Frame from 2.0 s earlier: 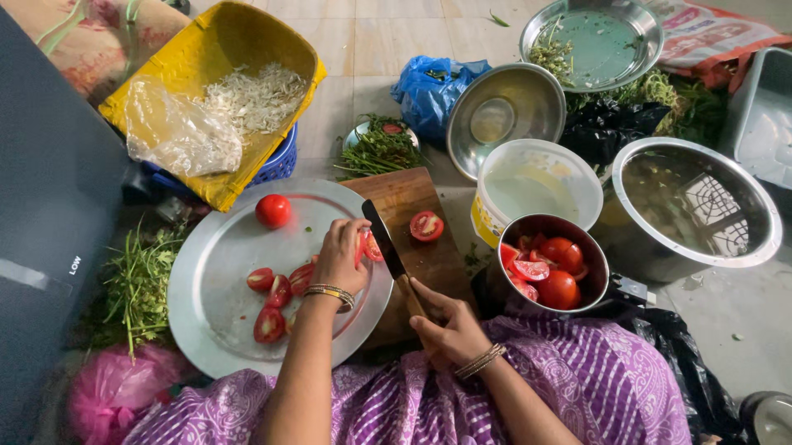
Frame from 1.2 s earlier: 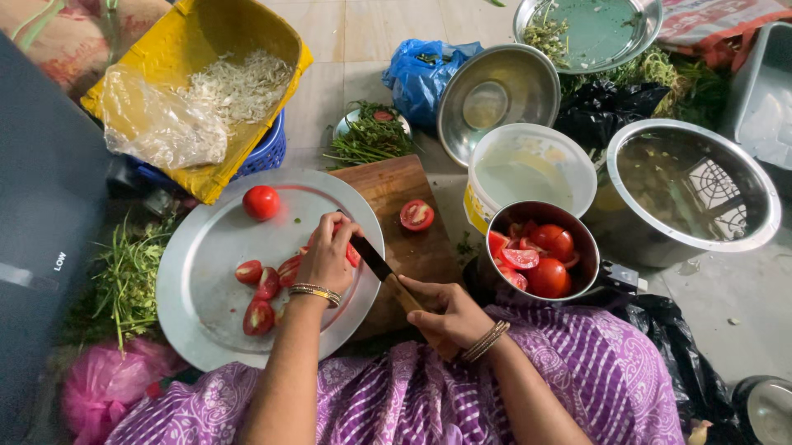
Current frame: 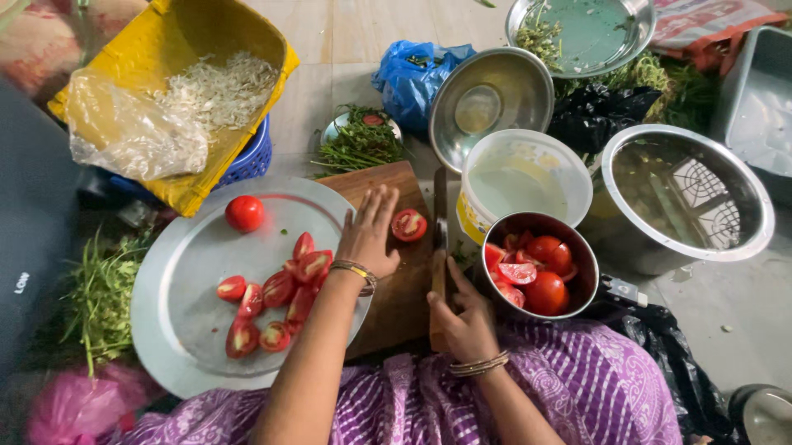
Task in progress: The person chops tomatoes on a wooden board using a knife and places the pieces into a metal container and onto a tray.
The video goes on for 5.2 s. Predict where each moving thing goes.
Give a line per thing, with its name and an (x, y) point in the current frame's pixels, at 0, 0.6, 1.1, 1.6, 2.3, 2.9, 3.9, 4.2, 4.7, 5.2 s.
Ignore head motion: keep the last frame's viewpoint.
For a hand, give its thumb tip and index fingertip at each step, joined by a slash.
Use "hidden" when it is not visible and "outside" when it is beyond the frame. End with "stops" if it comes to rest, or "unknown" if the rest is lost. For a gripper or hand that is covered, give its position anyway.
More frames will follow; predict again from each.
kitchen knife with wooden handle: (439, 251) (414, 260) (407, 266) (394, 245) (424, 242) (434, 239) (404, 241) (403, 237) (423, 250) (413, 282)
tomato half: (408, 225) (394, 238) (396, 233) (393, 228) (394, 230) (415, 233) hidden hidden hidden hidden
round red tomato: (245, 214) (245, 214) (245, 214) (245, 214) (245, 214) (245, 214) (243, 205) (295, 220) (389, 248) (394, 250)
left hand: (396, 245)/(387, 187) (394, 261)/(384, 211) (388, 248)/(382, 217) (387, 247)/(380, 217) (395, 257)/(374, 204) (420, 256)/(417, 216) (267, 227)/(260, 200) (252, 197)/(248, 191) (404, 257)/(387, 222) (393, 264)/(380, 231)
right hand: (431, 294)/(450, 253) (408, 310)/(425, 260) (408, 324)/(414, 275) (397, 287)/(395, 248) (423, 301)/(434, 255) (424, 286)/(440, 247) (404, 287)/(415, 245) (401, 286)/(412, 244) (420, 301)/(437, 253) (416, 340)/(424, 286)

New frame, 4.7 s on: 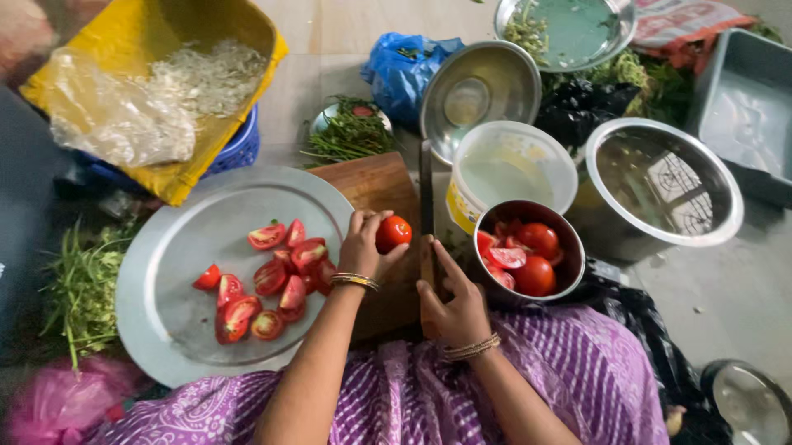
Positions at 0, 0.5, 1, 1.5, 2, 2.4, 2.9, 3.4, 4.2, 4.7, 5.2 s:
kitchen knife with wooden handle: (427, 235) (417, 266) (412, 253) (404, 250) (395, 254) (403, 277) (396, 257) (400, 256) (387, 253) (387, 254) (379, 247)
left hand: (407, 242)/(390, 207) (395, 250)/(383, 217) (390, 248)/(387, 214) (389, 242)/(381, 215) (392, 242)/(380, 218) (393, 240)/(379, 219) (397, 249)/(378, 225) (402, 259)/(383, 228) (322, 237)/(319, 220) (364, 251)/(314, 206) (369, 275)/(312, 213)
right hand: (423, 285)/(441, 238) (419, 323)/(427, 270) (415, 307)/(421, 253) (408, 303)/(410, 250) (399, 298)/(398, 251) (413, 338)/(415, 285) (403, 314)/(404, 266) (405, 315)/(406, 265) (391, 302)/(401, 259) (388, 305)/(397, 263) (388, 304)/(390, 257)

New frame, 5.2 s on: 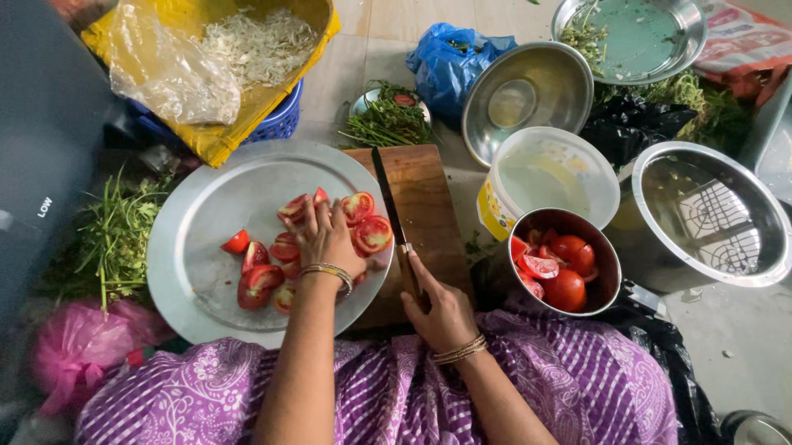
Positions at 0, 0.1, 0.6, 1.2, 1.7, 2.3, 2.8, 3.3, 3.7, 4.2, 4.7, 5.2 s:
kitchen knife with wooden handle: (401, 240) (404, 242) (397, 246) (391, 259) (392, 261) (390, 262) (380, 249) (375, 243) (386, 269) (379, 249) (381, 261) (386, 278)
left hand: (386, 267)/(337, 199) (393, 261)/(336, 209) (376, 252)/(349, 224) (374, 251)/(356, 223) (371, 250)/(353, 228) (370, 248)/(350, 228) (366, 254)/(353, 226) (369, 249)/(349, 222) (368, 242)/(349, 220) (375, 251)/(355, 221) (367, 261)/(362, 233) (363, 258)/(349, 232)
right hand: (403, 297)/(411, 251) (404, 298)/(415, 253) (404, 306)/(412, 259) (398, 313)/(405, 263) (399, 320)/(403, 267) (400, 319)/(399, 270) (393, 306)/(390, 259) (389, 289)/(385, 250) (403, 326)/(395, 278) (396, 303)/(390, 255) (395, 319)/(391, 269) (401, 331)/(398, 281)

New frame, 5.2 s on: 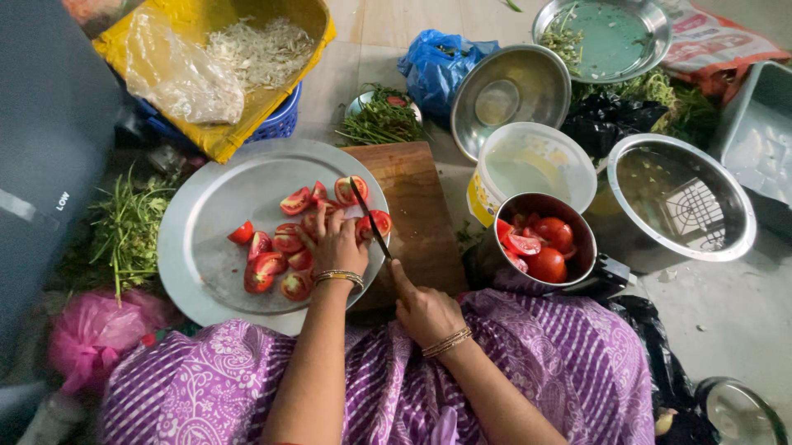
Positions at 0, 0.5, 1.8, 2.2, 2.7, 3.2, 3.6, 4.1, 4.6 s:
kitchen knife with wooden handle: (387, 255) (390, 265) (399, 297) (410, 283) (394, 207) (392, 211) (390, 213) (389, 223) (372, 209)
tomato half: (374, 225) (376, 227) (369, 231) (363, 233) stops
left hand: (366, 239)/(353, 216) (369, 243)/(359, 218) (364, 252)/(354, 230) (357, 247)/(341, 237) (341, 245)/(339, 240) (358, 207)/(346, 162) (360, 207)/(343, 176) (357, 209)/(341, 180) (354, 206)/(340, 187)
right hand: (402, 302)/(399, 258) (403, 316)/(401, 268) (422, 350)/(417, 305) (442, 317)/(433, 285) (409, 249)/(410, 210) (407, 252)/(404, 214) (407, 255)/(403, 218) (408, 263)/(404, 226) (390, 250)/(385, 217)

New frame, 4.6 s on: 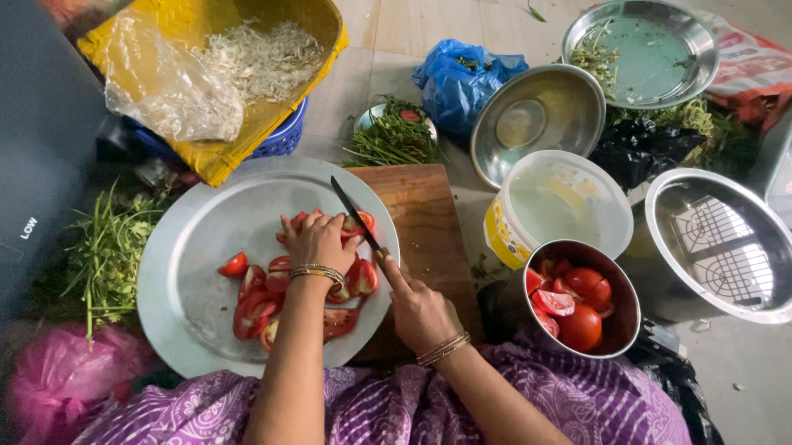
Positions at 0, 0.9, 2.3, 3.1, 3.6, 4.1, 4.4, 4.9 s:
kitchen knife with wooden handle: (376, 250) (384, 269) (387, 274) (377, 277) (416, 254) (423, 248) stops
tomato half: (358, 225) (361, 231) (351, 238) (323, 233) (278, 223) (254, 223) (240, 223) (240, 223)
tomato wedge: hidden hidden hidden hidden (306, 228) (306, 228) (308, 222) (284, 217)
left hand: (356, 240)/(341, 217) (361, 251)/(346, 220) (369, 249)/(347, 218) (345, 226)/(306, 217) (303, 224)/(261, 208) (282, 219)/(266, 187) (318, 226)/(307, 214) (296, 218)/(292, 214)
right hand: (395, 298)/(391, 259) (402, 323)/(399, 281) (406, 325)/(402, 283) (397, 328)/(392, 288) (423, 307)/(431, 269) (428, 303)/(428, 269) (422, 306)/(428, 269) (419, 306)/(427, 268)

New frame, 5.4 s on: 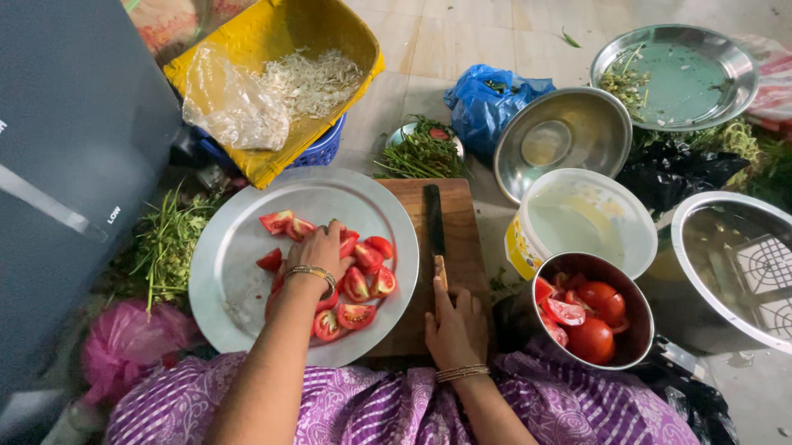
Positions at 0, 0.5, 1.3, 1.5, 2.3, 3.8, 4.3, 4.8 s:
kitchen knife with wooden handle: (438, 256) (437, 256) (427, 212) (443, 263) stops
tomato wedge: (346, 242) (348, 211) (608, 285) (608, 285) (608, 285) hidden hidden hidden
clear mixer jar lid: hidden hidden outside outside outside (665, 344) (673, 334) (663, 328)
left hand: (350, 261)/(336, 230) (359, 231)/(353, 205) (486, 294)/(486, 246) (311, 279)/(302, 251) (301, 280)/(293, 273) (568, 295)/(585, 257) (568, 257)/(586, 253) (615, 263)/(608, 259)
right hand: (428, 317)/(438, 279) (429, 314)/(439, 274) (445, 316)/(452, 292) (612, 379)/(621, 351) outside (676, 356)/(662, 291) (692, 356)/(692, 322) (660, 376)/(682, 316)

